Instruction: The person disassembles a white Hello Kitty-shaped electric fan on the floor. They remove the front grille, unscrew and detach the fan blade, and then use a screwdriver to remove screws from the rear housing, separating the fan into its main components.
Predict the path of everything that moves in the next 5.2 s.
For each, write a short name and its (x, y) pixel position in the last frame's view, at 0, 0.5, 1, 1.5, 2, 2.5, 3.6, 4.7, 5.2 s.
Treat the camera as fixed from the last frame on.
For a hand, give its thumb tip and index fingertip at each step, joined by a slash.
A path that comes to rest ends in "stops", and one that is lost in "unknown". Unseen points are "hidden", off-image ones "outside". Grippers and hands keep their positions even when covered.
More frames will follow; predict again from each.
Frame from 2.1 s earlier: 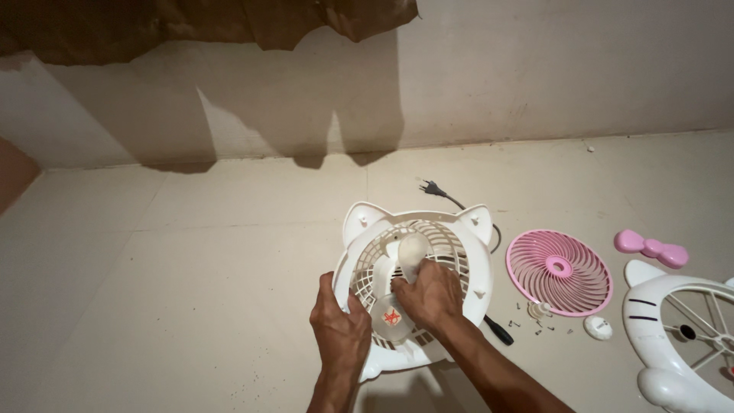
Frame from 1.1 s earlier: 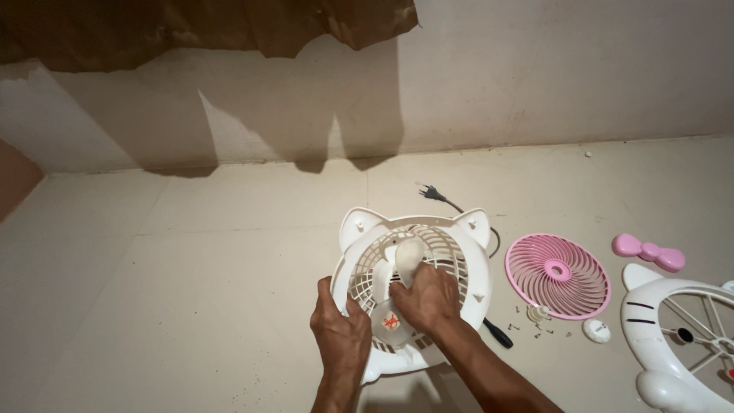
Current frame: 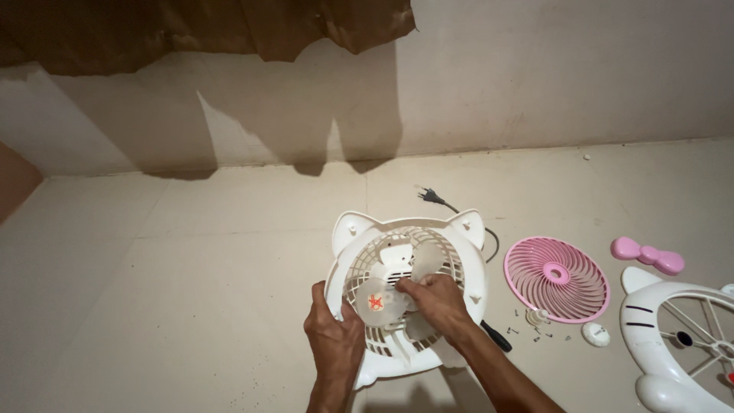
white fan rear housing with motor and cord: (405, 294) (408, 297) (387, 277) (387, 279) (384, 281) (386, 280) (358, 279) (360, 301) (355, 292)
translucent three-blade fan propeller: (408, 295) (410, 298) (408, 307) (422, 289) (435, 282) (444, 272) (429, 285) (431, 328) (442, 331)
left hand: (344, 303)/(337, 286) (346, 307)/(338, 287) (331, 294)/(322, 278) (328, 291)/(322, 277) (327, 289)/(321, 282) (325, 282)/(318, 271) (304, 289)/(280, 283) (332, 384)/(330, 364) (342, 381)/(341, 366)
right hand: (398, 286)/(408, 303) (400, 288)/(409, 306) (401, 296)/(407, 316) (417, 275)/(415, 289) (431, 266)/(435, 277) (443, 258)/(447, 275) (429, 279)/(425, 268) (427, 322)/(443, 316) (441, 327)/(454, 325)

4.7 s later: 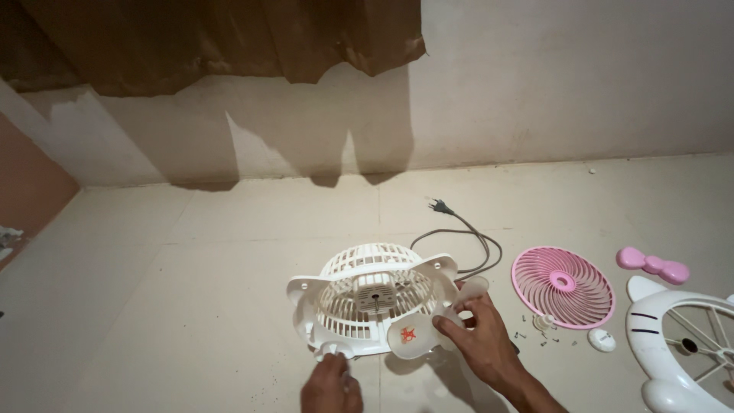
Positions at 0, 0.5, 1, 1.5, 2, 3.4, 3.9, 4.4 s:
translucent three-blade fan propeller: (439, 324) (450, 326) (458, 330) (471, 333) (491, 313) (618, 242) (679, 216) (661, 208)
left hand: (346, 379)/(344, 360) (355, 378)/(354, 363) (355, 377)/(357, 371) (350, 382)/(353, 371) (387, 357)/(388, 359) (543, 248)/(543, 252) (597, 220)/(592, 220) (596, 215)/(592, 217)
right hand: (436, 318)/(451, 313) (449, 322)/(461, 322) (460, 324)/(465, 332) (473, 321)/(465, 338) (496, 329)/(485, 328) (667, 264)/(654, 261) (727, 240)/(712, 239) (705, 232)/(693, 229)

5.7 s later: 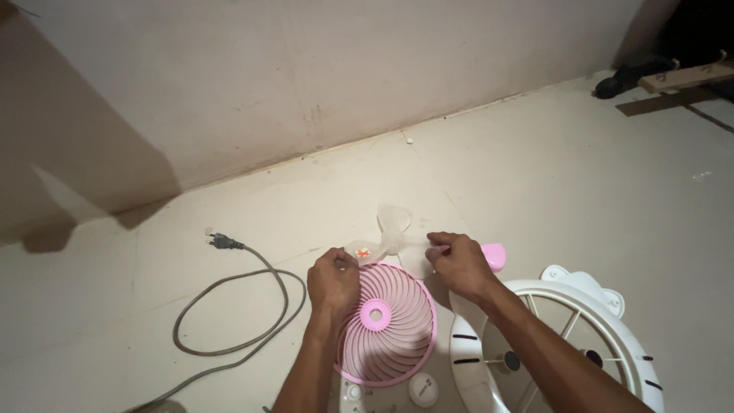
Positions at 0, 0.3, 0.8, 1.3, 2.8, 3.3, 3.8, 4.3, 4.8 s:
white fan rear housing with motor and cord: (115, 411) (115, 411) (115, 411) (115, 411) (115, 411) (115, 411) (115, 411) outside (145, 409)
left hand: (349, 258)/(348, 257) (350, 257)/(348, 253) (318, 280)/(328, 281) (310, 376)/(319, 371) unknown
right hand: (430, 251)/(431, 236) (426, 254)/(423, 234) (432, 265)/(423, 253) (414, 326)/(401, 324) outside/(229, 292) unknown

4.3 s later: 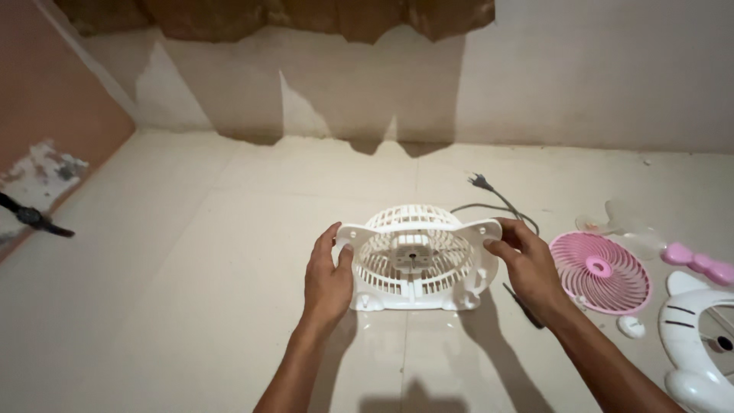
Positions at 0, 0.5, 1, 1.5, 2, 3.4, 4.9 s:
white fan rear housing with motor and cord: (413, 258) (415, 257) (418, 278) (425, 280) (418, 279) (442, 279) (442, 281)
black-handled screwdriver: (524, 307) (524, 307) (524, 307) (524, 307) (526, 308) (457, 233) (448, 233)
left hand: (346, 247)/(337, 224) (341, 264)/(347, 258) (345, 258)/(350, 265) (356, 257)/(358, 261) (355, 255)/(355, 257) (396, 276)/(402, 227) (400, 267)/(401, 227)
right hand: (490, 242)/(488, 225) (482, 253)/(479, 258) (491, 244)/(486, 252) (506, 252)/(500, 248) (526, 313)/(530, 303) (453, 232)/(456, 232) (451, 237)/(452, 228)

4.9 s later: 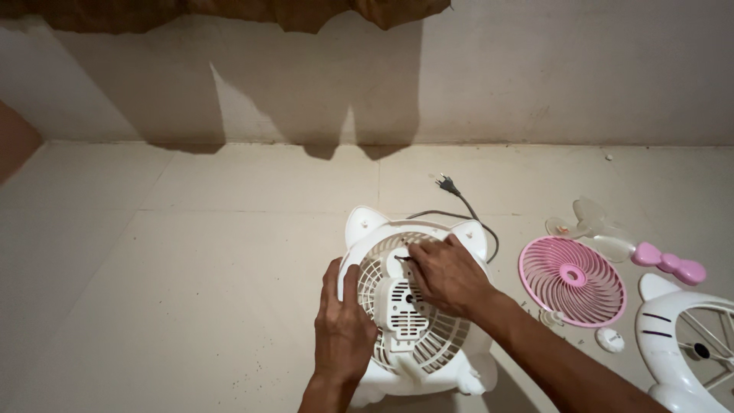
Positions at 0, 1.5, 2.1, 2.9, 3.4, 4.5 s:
black-handled screwdriver: (411, 259) (408, 256) (434, 265) (428, 272) (424, 274) (430, 277)
left hand: (356, 310)/(354, 263) (355, 308)/(348, 261) (346, 306)/(339, 253) (347, 302)/(343, 251) (353, 301)/(351, 250) (354, 306)/(350, 259)
right hand: (415, 267)/(415, 255) (406, 260)/(407, 250) (438, 263)/(439, 263) (423, 270)/(429, 275) (422, 268)/(427, 277) (429, 273)/(434, 286)

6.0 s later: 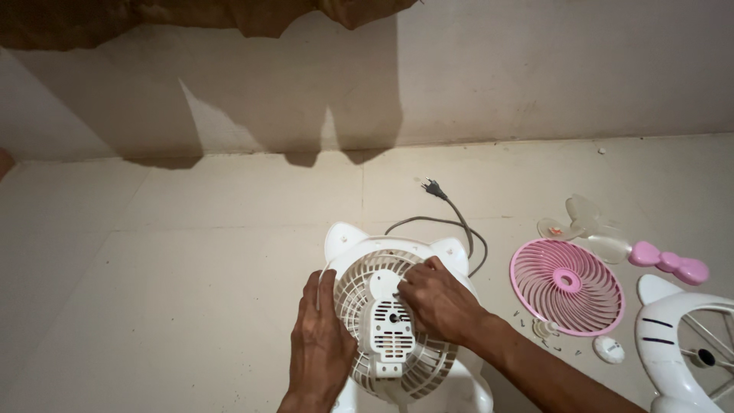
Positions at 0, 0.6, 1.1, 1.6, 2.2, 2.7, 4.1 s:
black-handled screwdriver: (401, 295) (404, 292) (417, 293) (412, 295) (418, 294) (417, 293) (398, 276)
left hand: (329, 322)/(328, 266) (333, 321)/(333, 267) (343, 325)/(340, 274) (347, 327)/(346, 275) (347, 320)/(352, 260) (346, 320)/(345, 263) (346, 321)/(346, 267)
right hand: (403, 297)/(406, 296) (411, 307)/(408, 296) (420, 286)/(426, 300) (419, 306)/(425, 305) (424, 293)/(425, 305) (421, 293)/(425, 294) (403, 276)/(408, 280)

